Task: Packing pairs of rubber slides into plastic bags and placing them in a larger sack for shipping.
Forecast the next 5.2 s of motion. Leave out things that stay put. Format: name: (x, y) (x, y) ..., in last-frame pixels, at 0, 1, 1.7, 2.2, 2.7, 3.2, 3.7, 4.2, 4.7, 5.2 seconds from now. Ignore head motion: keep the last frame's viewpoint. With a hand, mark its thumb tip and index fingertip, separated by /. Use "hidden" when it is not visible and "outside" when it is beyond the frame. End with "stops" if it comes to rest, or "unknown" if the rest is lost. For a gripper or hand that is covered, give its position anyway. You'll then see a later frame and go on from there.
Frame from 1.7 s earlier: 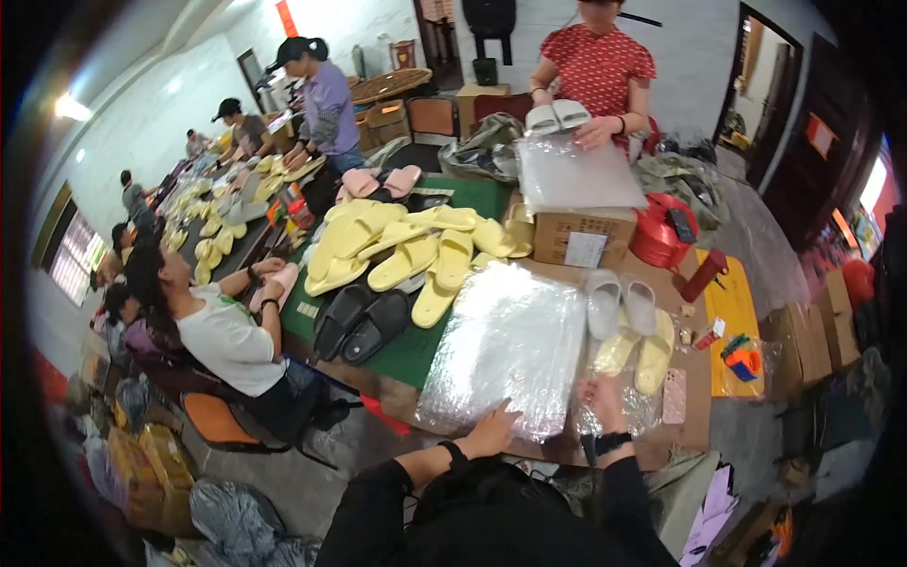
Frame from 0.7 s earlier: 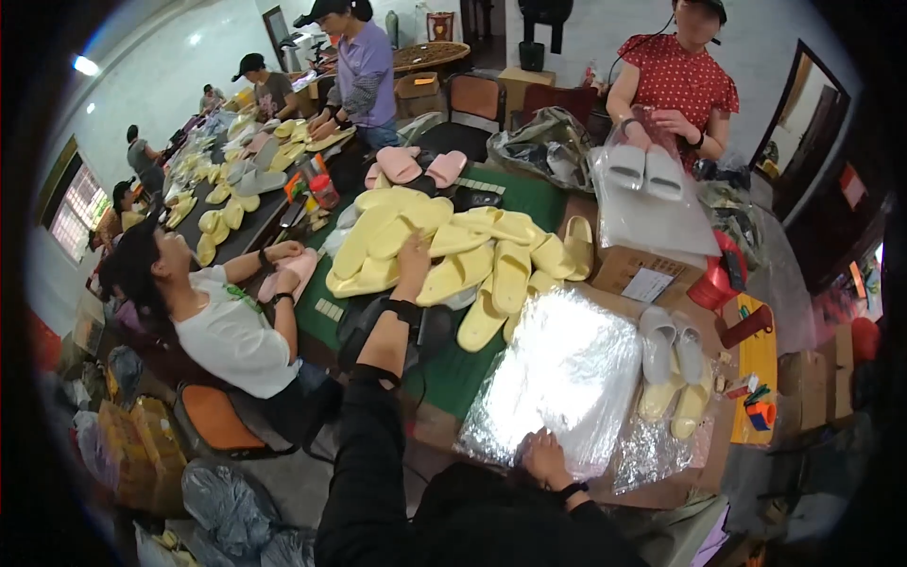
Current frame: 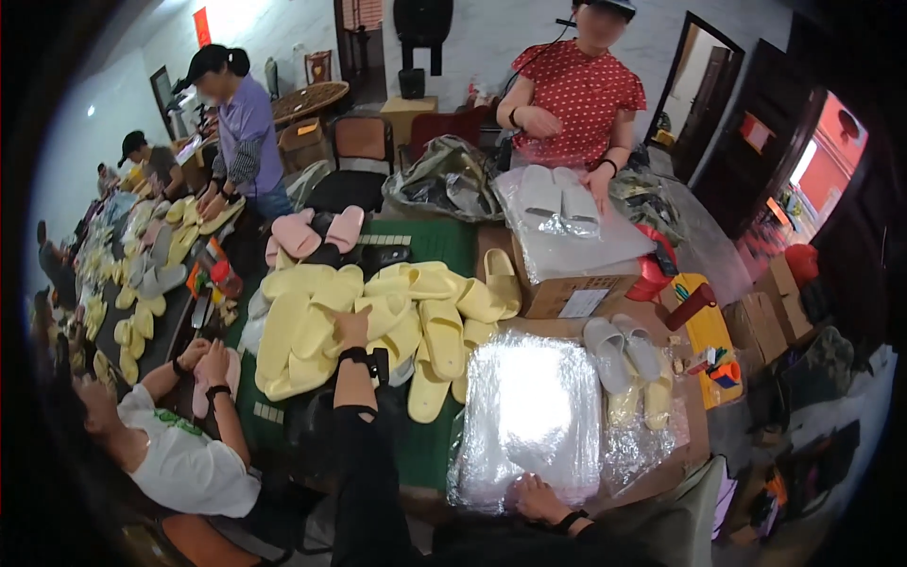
pair of yellow slides: (347, 315) (488, 371) (544, 438) (560, 424) (547, 422) (548, 444) (558, 464) (544, 505) (559, 479) (570, 462)
left hand: (369, 306)/(330, 306) (486, 398)/(484, 383) (534, 450)/(535, 438) (529, 472)/(531, 466) (512, 498)/(517, 488) (505, 495)/(520, 484) (519, 486)/(518, 458) (489, 447)/(489, 438) (514, 439)/(520, 429) (534, 459)/(546, 445)
right hand: (518, 504)/(518, 480) (507, 464)/(523, 433) (571, 447)/(588, 431) (585, 428)/(596, 416) (533, 436)/(535, 425) (554, 460)/(553, 446) (577, 474)/(572, 459) (548, 505)/(534, 502) (561, 487)/(559, 474) (557, 479)/(562, 474)

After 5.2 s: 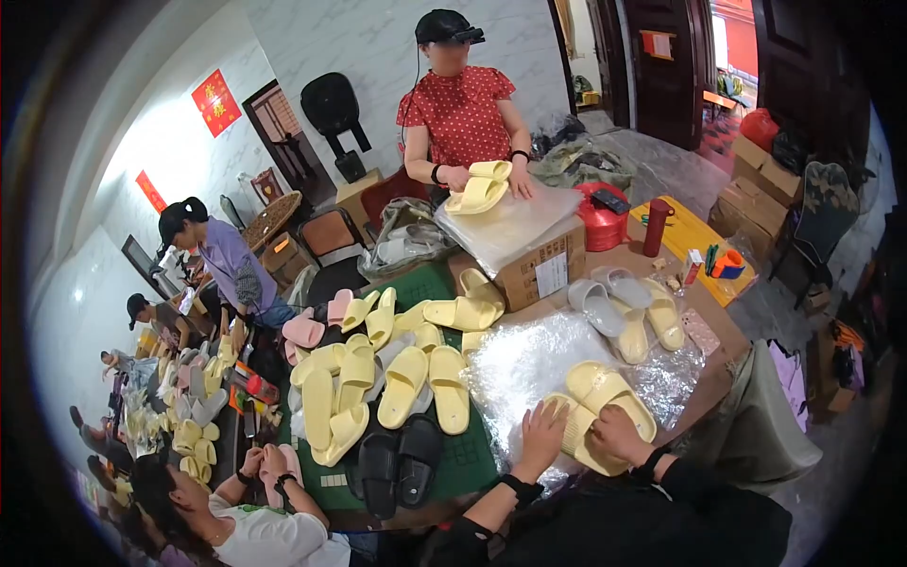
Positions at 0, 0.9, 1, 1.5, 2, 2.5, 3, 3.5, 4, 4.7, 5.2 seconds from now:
pair of yellow slides: (598, 414) (574, 398) (573, 399) (585, 371) (570, 394) (565, 388) (564, 379) (551, 398) (554, 401) (548, 399) (544, 391)
clear plastic bag: (550, 386) (547, 387) (546, 388) (569, 384) (553, 387) (556, 389) (551, 386) (551, 398) (554, 401) (547, 399) (546, 394)
left hand: (561, 424)/(565, 407) (567, 438)/(566, 413) (560, 438)/(557, 412) (571, 446)/(583, 424) (558, 463)/(550, 432) (549, 439)/(525, 416) (537, 444)/(530, 425) (531, 444)/(524, 437) (536, 453)/(532, 440) (548, 455)/(543, 447) (556, 456)/(548, 444)
right hand: (593, 434)/(596, 427) (576, 411)/(581, 407) (576, 410)/(579, 406) (576, 389)/(583, 383) (568, 418)/(571, 399) (563, 411)/(570, 390) (591, 436)/(587, 437) (573, 433)/(579, 409) (589, 443)/(588, 412) (592, 435)/(589, 421) (588, 446)/(583, 423)

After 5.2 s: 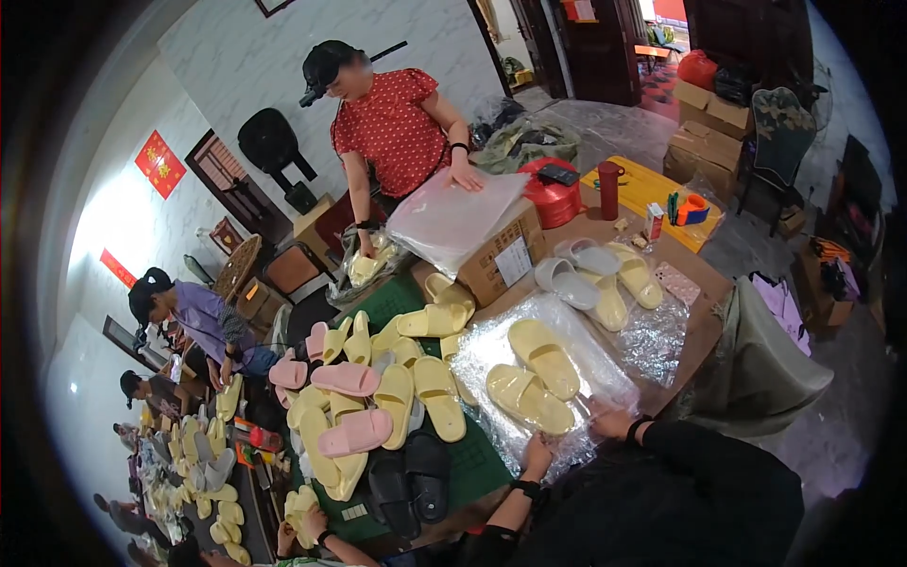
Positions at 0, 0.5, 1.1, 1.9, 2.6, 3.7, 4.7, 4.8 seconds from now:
left hand: (564, 438)/(554, 428) (562, 438)/(552, 437) (565, 444)/(554, 442) (566, 441)/(557, 442) (565, 443)/(556, 441) (566, 448)/(562, 444) (587, 447)/(584, 430) (588, 450)/(584, 433)
right hand: (593, 421)/(583, 400) (577, 441)/(571, 431) (581, 449)/(574, 443) (593, 434)/(574, 414) (573, 445)/(566, 439) (591, 444)/(578, 438) (578, 429)/(567, 424) (577, 424)/(568, 422)

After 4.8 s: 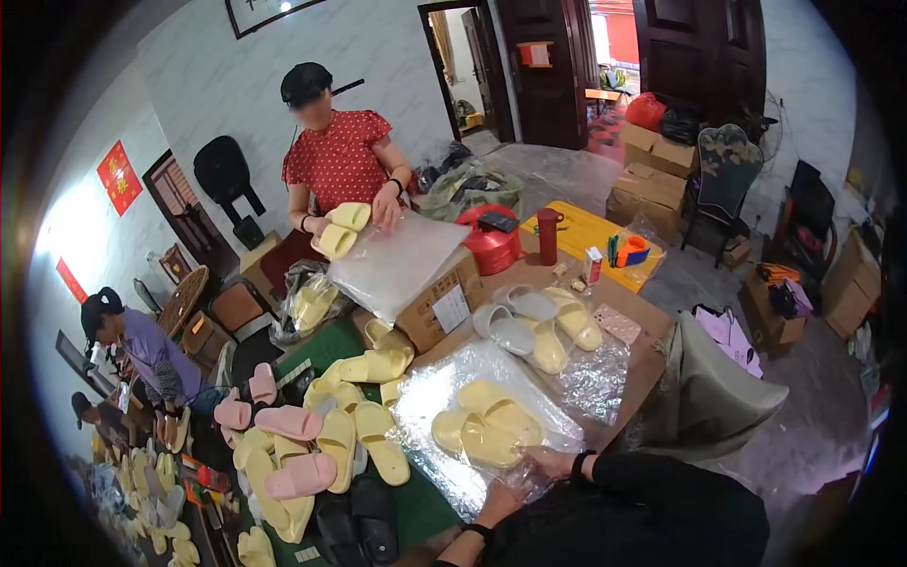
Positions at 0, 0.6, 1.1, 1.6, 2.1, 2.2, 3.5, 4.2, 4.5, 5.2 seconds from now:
pair of yellow slides: (486, 425) (490, 401) (514, 298) (527, 330) stops
clear plastic bag: (486, 428) (495, 406) (522, 307) (538, 339) stops
pair of pink slides: (295, 449) (295, 449) (295, 449) (295, 449) (295, 449) (295, 449) (297, 447) (295, 455) (289, 456) (247, 451)
left hand: (533, 490)/(527, 474) (513, 496)/(520, 479) (510, 495)/(519, 477) (512, 501)/(512, 488) (517, 502)/(518, 482) (517, 499)/(518, 477) (329, 471)/(301, 474) (328, 460)/(316, 458) (314, 459)/(300, 461) (272, 434)/(263, 437)
right hand: (519, 466)/(510, 464) (520, 416)/(519, 411) (541, 330)/(537, 331) (511, 496)/(500, 485) (517, 474)/(507, 462) (519, 469)/(511, 454) (520, 485)/(501, 469) (528, 484)/(504, 471) (530, 482)/(505, 471) (520, 480)/(499, 471)

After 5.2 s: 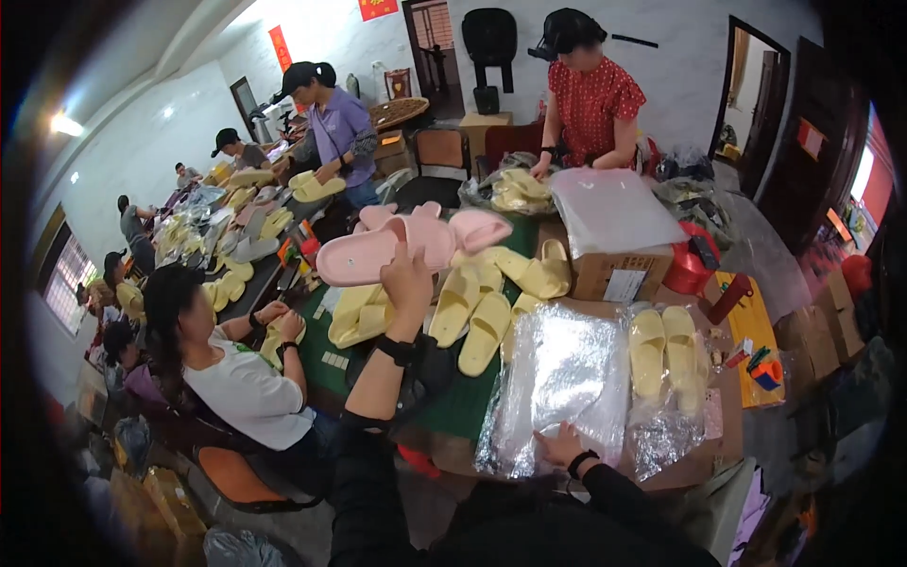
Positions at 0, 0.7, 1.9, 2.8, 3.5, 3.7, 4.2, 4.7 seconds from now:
pair of pink slides: (411, 247) (587, 396) (651, 465) (651, 465) (651, 465) (651, 465) (620, 399) (596, 403)
left hand: (424, 253)/(413, 249) (552, 379)/(536, 376) (612, 411)/(628, 409) (643, 449)/(658, 453) (631, 511)/(642, 518) (620, 513)/(631, 519) (540, 451)/(545, 446) (533, 470)/(552, 459)
right hand: (542, 452)/(537, 431) (559, 447)/(557, 426) (572, 504)/(577, 497) outside unknown

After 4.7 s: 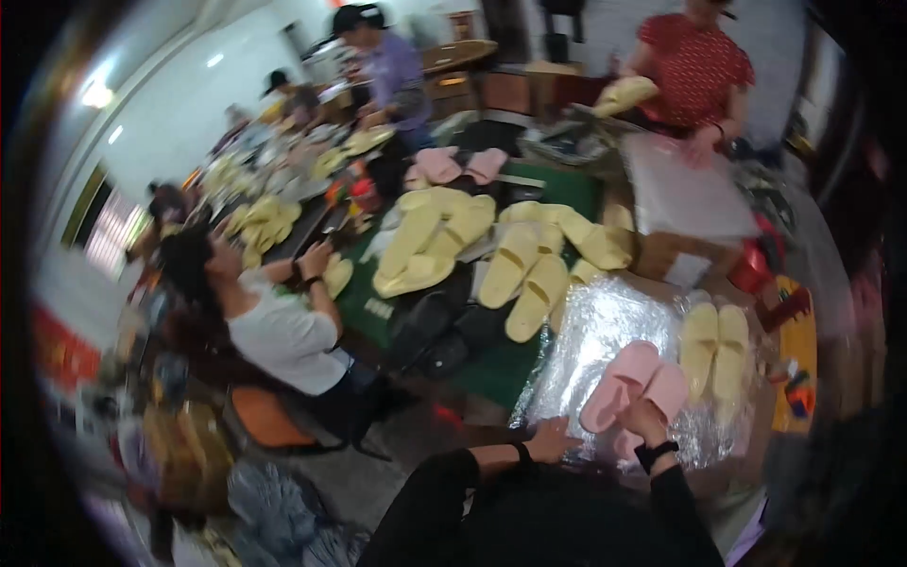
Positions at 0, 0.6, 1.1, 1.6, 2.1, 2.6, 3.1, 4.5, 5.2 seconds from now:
pair of pink slides: (635, 391) (625, 405) (625, 442) (661, 380) (650, 410) (648, 425) (652, 418) (617, 364) (610, 358)
clear plastic bag: (602, 361) (601, 350) (593, 355) (586, 349) (586, 347) (604, 347) (609, 361) (603, 356) (598, 362)
left hand: (560, 448)/(581, 440) (582, 438)/(588, 419) (586, 422)/(597, 401) (587, 426)/(584, 420) (590, 415)/(589, 412) (605, 397)/(604, 392) (606, 400)/(611, 381) (574, 414)/(577, 401) (571, 425)/(570, 412)
right hand: (615, 411)/(630, 381) (636, 413)/(629, 408) (654, 435)/(645, 437) (641, 363)/(636, 355) (650, 387)/(641, 383) (664, 438)/(661, 436) (649, 421)/(651, 419) (580, 384)/(586, 378) (614, 421)/(621, 413)

